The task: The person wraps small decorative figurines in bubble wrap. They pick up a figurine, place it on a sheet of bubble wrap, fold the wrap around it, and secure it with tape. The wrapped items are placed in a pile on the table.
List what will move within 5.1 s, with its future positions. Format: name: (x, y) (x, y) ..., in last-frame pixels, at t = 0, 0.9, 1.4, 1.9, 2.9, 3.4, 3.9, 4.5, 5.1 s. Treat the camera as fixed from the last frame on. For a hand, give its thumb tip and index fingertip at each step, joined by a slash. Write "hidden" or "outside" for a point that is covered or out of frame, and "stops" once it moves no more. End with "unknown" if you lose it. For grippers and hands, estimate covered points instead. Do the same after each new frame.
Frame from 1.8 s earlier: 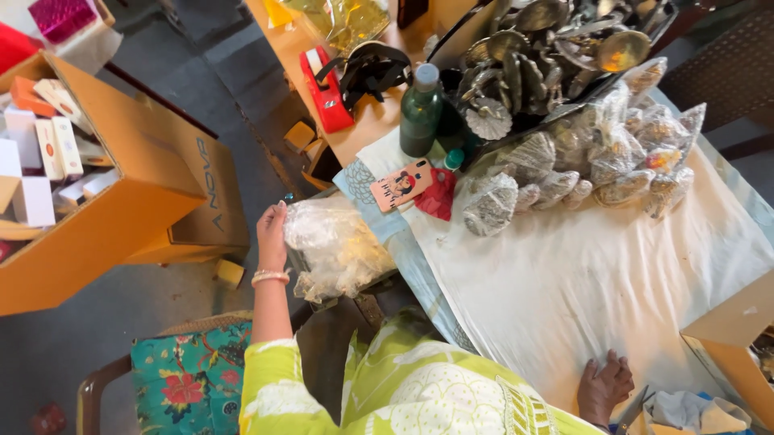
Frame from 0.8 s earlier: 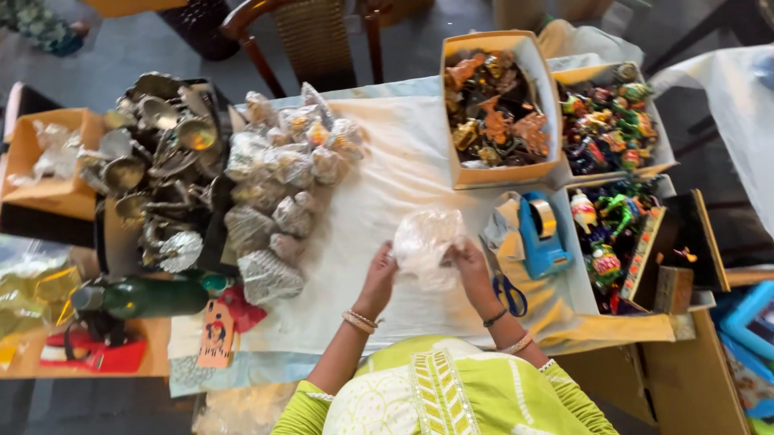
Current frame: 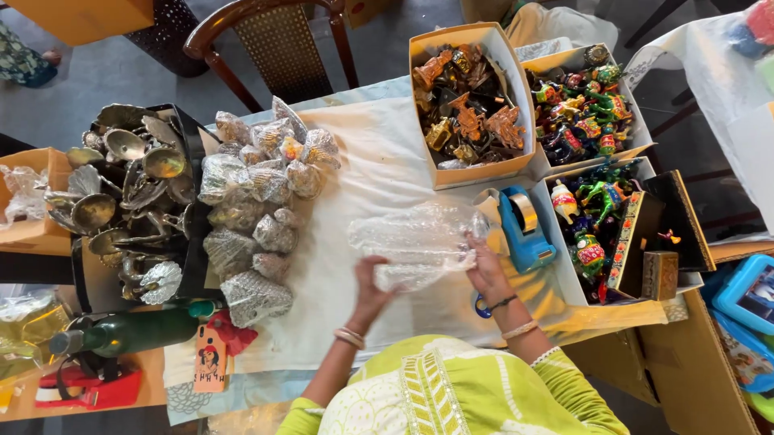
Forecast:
clear bubble wrap sheet: (417, 244) (397, 251) (395, 267) (386, 248) (392, 249) (391, 264) (393, 266) (400, 268) (393, 266)
left hand: (403, 285)/(386, 262) (347, 245)/(349, 244) (344, 259)/(345, 266) (318, 217)/(311, 209) (395, 294)/(380, 263) (366, 316)/(361, 307) (381, 303)/(370, 272) stops
right hand: (470, 238)/(466, 231) (475, 239)/(472, 233) (455, 253)/(454, 254) (452, 198)/(451, 193) (435, 286)/(431, 273) (432, 239)/(431, 231) (437, 202)/(434, 193) (436, 205)/(444, 199) (414, 239)/(415, 216)

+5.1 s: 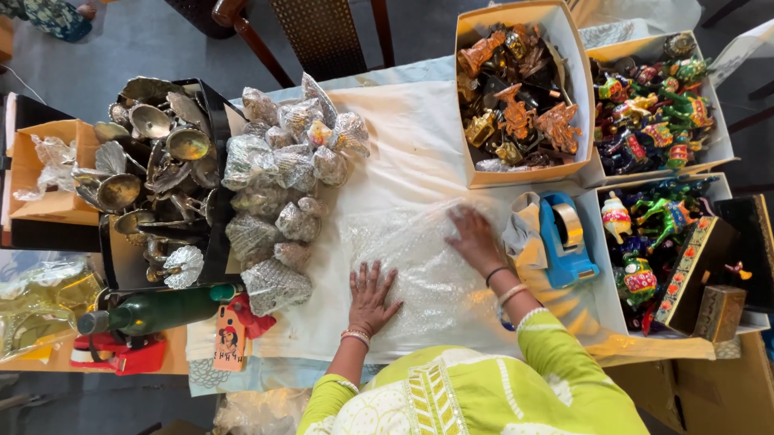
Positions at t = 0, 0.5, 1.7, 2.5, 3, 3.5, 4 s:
clear bubble wrap sheet: (417, 266) (424, 252) (406, 257) stops
metal peacock dish figurine: (187, 144) (187, 144) (187, 144) (187, 144) (186, 110) (159, 103) (129, 99)
left hand: (402, 301)/(394, 269) (406, 283)/(390, 251) (173, 250)/(171, 243) (125, 177)/(113, 167) (200, 111)/(198, 107) (153, 105)/(139, 92) (115, 113)/(90, 99)
right hand: (442, 238)/(445, 214) (500, 268)/(501, 261) (482, 303)/(483, 274) (484, 302)/(487, 273) stops

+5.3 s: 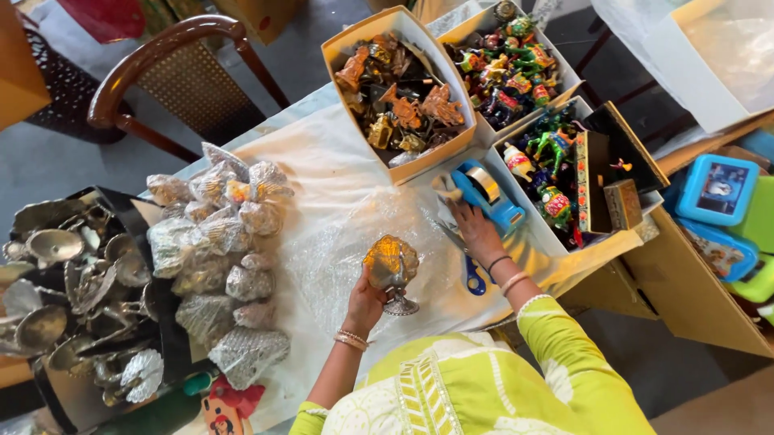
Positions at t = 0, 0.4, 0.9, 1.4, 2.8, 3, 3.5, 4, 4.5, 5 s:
metal peacock dish figurine: (392, 271) (401, 282) (370, 266) (382, 237) (384, 253) (380, 259) (380, 259) (391, 261) (360, 260) (355, 260)
small white wiping cloth: (447, 191) (391, 226) (412, 249) (403, 242) (398, 289) (417, 269) (435, 281) (476, 254) stops
left hand: (364, 266)/(386, 259) (369, 263)/(396, 257) (339, 263)/(367, 250) (363, 252)/(381, 244) (359, 253)/(374, 242) (352, 256)/(370, 243) (354, 255)/(365, 242) (363, 258)/(374, 247) (335, 273)/(359, 264) (361, 275)/(348, 261)
right hand: (469, 227)/(452, 199) (414, 248)/(401, 224) (429, 285)/(414, 268) (379, 259)/(376, 250) (406, 302)/(396, 287) (431, 271)/(426, 263) (424, 265)/(424, 264) (424, 257)/(417, 245) (381, 263)/(371, 248) (371, 280)/(357, 271)

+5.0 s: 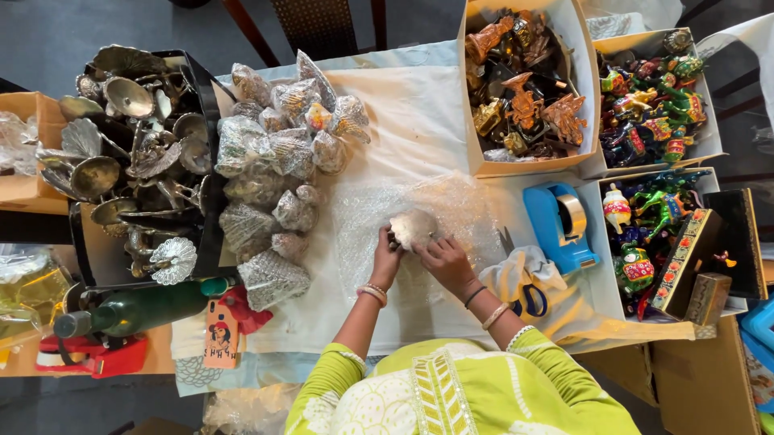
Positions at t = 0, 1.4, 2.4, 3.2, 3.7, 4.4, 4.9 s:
small white wiping cloth: (526, 275) (550, 211) (526, 185) (429, 223) (437, 237) (526, 194) (517, 194)
right hand: (421, 256)/(412, 242) (547, 221)/(537, 212) (514, 187)/(511, 185) (398, 233)/(393, 212) (441, 259)/(431, 239) (520, 208)/(518, 189) (511, 200)/(507, 191)

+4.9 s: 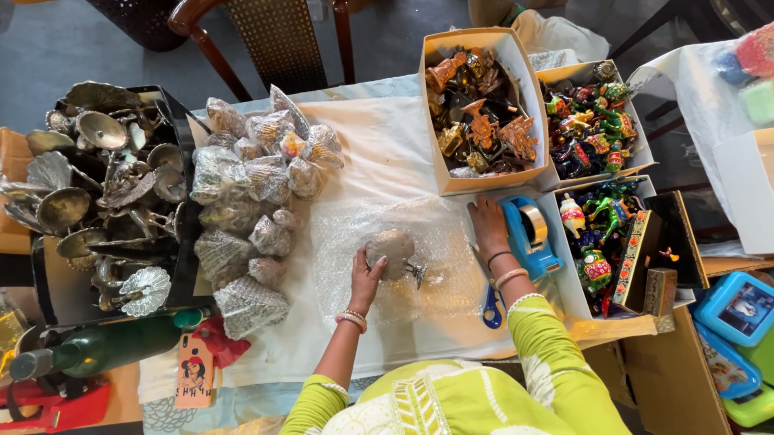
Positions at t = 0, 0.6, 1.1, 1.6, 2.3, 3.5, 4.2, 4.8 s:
clear bubble wrap sheet: (397, 260) (393, 260) (382, 261) (384, 261) (378, 254) (395, 252) stops
left hand: (385, 260)/(372, 246) (385, 258)/(370, 245) (383, 261)/(371, 247) (370, 255)/(363, 248) (352, 258)/(357, 250) (396, 242)/(396, 240) (392, 232)/(384, 230) (396, 261)/(397, 250)
right hand: (478, 218)/(473, 210) (437, 214)/(443, 208) (410, 294)/(392, 277) (402, 296)/(402, 290) (406, 262)/(395, 251) (412, 279)/(407, 270) (407, 262)/(400, 253) (409, 254)/(411, 245)

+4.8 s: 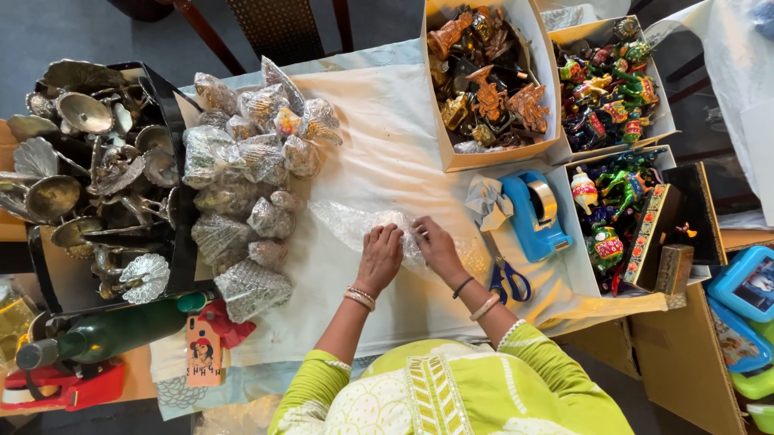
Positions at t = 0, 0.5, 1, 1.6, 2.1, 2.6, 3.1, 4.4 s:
clear bubble wrap sheet: (399, 238) (391, 236) (388, 237) (386, 236) (381, 238) (376, 235) (385, 237) (401, 231)
left hand: (400, 244)/(401, 234) (399, 248)/(409, 228) (399, 253)/(403, 224) (407, 258)/(413, 235) (406, 260)/(411, 236) (388, 255)/(388, 240) (360, 226)/(351, 212) (404, 245)/(386, 224)
right hand: (414, 237)/(416, 227) (426, 247)/(434, 244) (416, 249)/(424, 245) (414, 245)/(423, 217) (423, 244)/(425, 219) (396, 238)/(397, 221) (393, 249)/(397, 224) (413, 224)/(414, 225)

